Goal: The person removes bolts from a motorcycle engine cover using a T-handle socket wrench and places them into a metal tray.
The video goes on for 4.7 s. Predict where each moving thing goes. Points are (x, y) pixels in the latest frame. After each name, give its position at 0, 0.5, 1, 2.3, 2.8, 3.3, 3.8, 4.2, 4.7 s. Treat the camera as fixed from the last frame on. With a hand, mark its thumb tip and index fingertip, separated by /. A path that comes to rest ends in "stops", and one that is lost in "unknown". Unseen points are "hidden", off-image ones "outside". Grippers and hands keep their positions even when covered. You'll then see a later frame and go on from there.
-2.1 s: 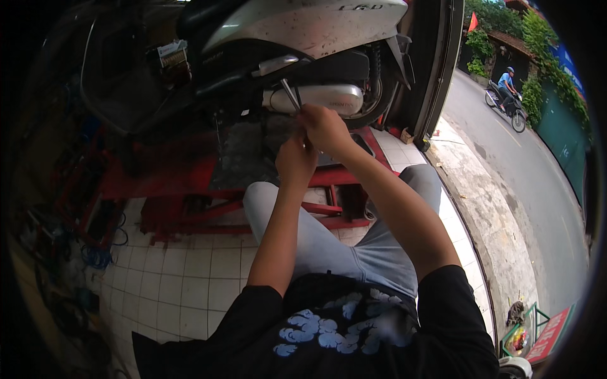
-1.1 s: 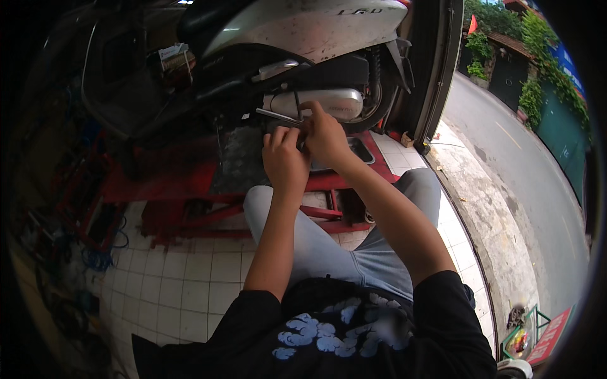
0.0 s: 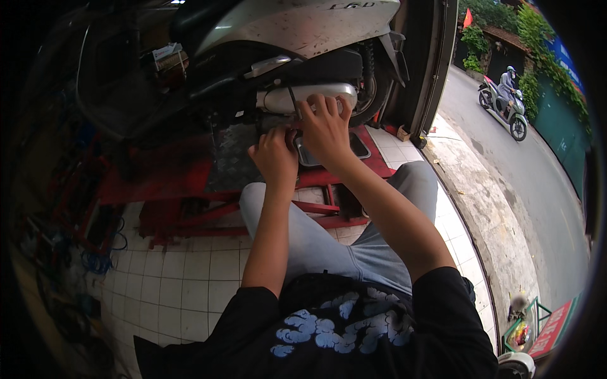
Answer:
left hand: (293, 134)/(291, 129) (299, 135)/(295, 135) (286, 135)/(286, 130) (290, 124)/(278, 120) (295, 137)/(294, 143) (281, 131)/(279, 128) (288, 141)/(285, 134) (279, 135)/(278, 131) (302, 139)/(298, 128)
right hand: (304, 123)/(305, 102) (303, 128)/(299, 113) (309, 107)/(326, 85) (299, 125)/(299, 108) (297, 111)/(321, 85) (308, 113)/(308, 78) (298, 122)/(289, 116) (299, 114)/(312, 79) (302, 123)/(301, 117)

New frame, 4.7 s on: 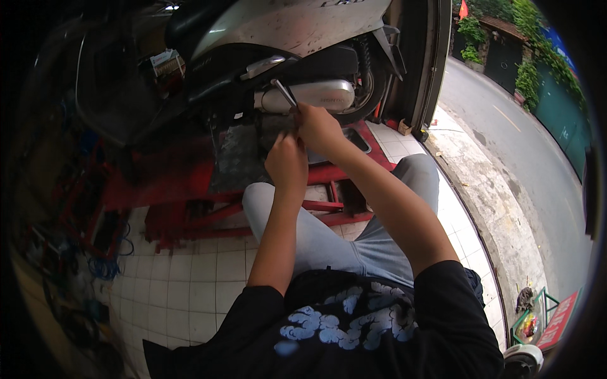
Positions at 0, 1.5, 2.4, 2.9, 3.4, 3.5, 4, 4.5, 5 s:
T-handle socket wrench: (293, 102) (299, 110) (358, 110) (362, 156) (360, 158) stops
left hand: (300, 137)/(296, 127) (302, 129)/(306, 133) (285, 130)/(283, 132) (283, 83)/(273, 81) stops
right hand: (300, 122)/(299, 115) (299, 102)/(309, 86) (381, 106)/(378, 117) (374, 144)/(376, 150) (371, 143)/(373, 149) (371, 143)/(373, 150) (368, 144)/(371, 153) stops

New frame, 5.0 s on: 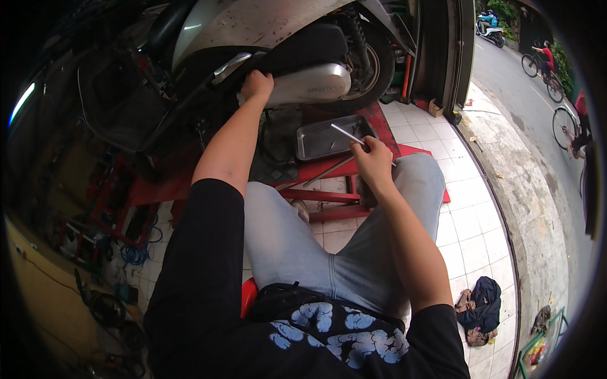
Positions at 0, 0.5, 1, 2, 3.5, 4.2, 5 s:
T-handle socket wrench: (342, 162) (343, 161) (343, 163) (343, 162) (343, 164) (345, 162) (325, 125)
left hand: (269, 74)/(259, 78) (269, 75)/(259, 78) (268, 75)/(258, 79) (262, 75)/(255, 78) (264, 75)/(256, 79) (298, 136)/(293, 139) (265, 142)/(270, 142)
right hand: (354, 144)/(360, 151) (353, 144)/(359, 151) (352, 145)/(358, 152) (349, 145)/(357, 152) (347, 147)/(357, 152) (353, 145)/(357, 151) (339, 132)/(353, 142)

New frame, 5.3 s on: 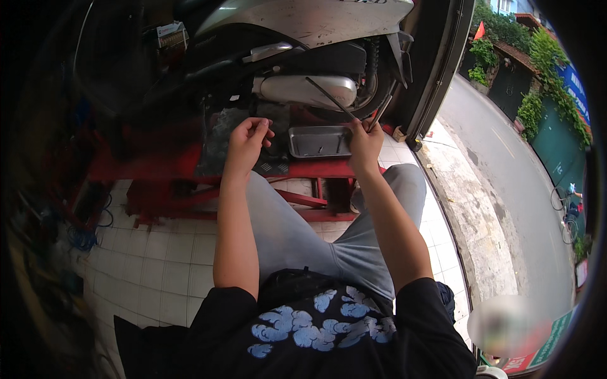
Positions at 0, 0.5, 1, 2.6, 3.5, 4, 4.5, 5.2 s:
T-handle socket wrench: (345, 111) (336, 104) (331, 98) (334, 106) (324, 101) (331, 99) (332, 104) (332, 105)
right hand: (355, 120)/(362, 130) (339, 106)/(341, 110) (331, 100)/(334, 100) (332, 105)/(328, 99) (328, 113)/(327, 105) (332, 104)/(329, 102) (333, 101)/(331, 101) (336, 107)/(335, 104)

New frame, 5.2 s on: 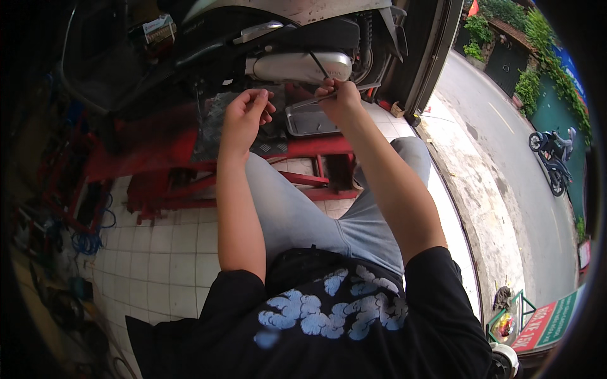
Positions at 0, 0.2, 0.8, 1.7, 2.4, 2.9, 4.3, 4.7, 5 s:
right hand: (333, 80)/(332, 78) (323, 79)/(319, 77) (325, 80)/(323, 78) (330, 89)/(327, 87) (330, 86)/(331, 79) (335, 83)/(332, 82) (331, 83)/(323, 81) (329, 85)/(329, 77) (331, 88)/(328, 86)

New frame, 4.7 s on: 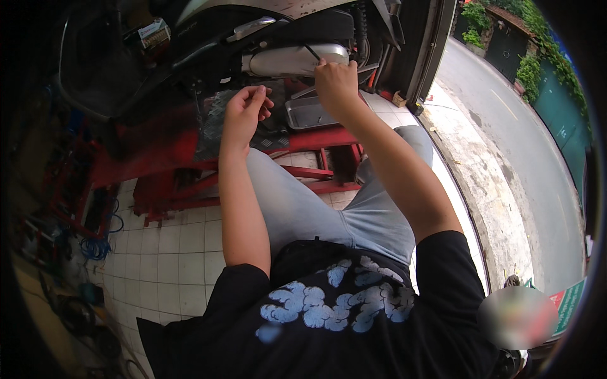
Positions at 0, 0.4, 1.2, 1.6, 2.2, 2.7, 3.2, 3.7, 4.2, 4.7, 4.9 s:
T-handle socket wrench: (321, 63) (328, 77) (319, 58) (329, 71) (332, 72) (313, 70) (321, 63) (319, 64) (328, 77) (318, 69) (320, 65)
right hand: (326, 77)/(326, 68) (328, 79)/(325, 78) (325, 75)/(325, 72) (330, 76)/(325, 76) (337, 72)/(328, 70) (315, 69)/(309, 66) (328, 84)/(321, 60) (334, 88)/(326, 67) (332, 77)/(325, 75) (322, 83)/(321, 75) (330, 87)/(327, 68)

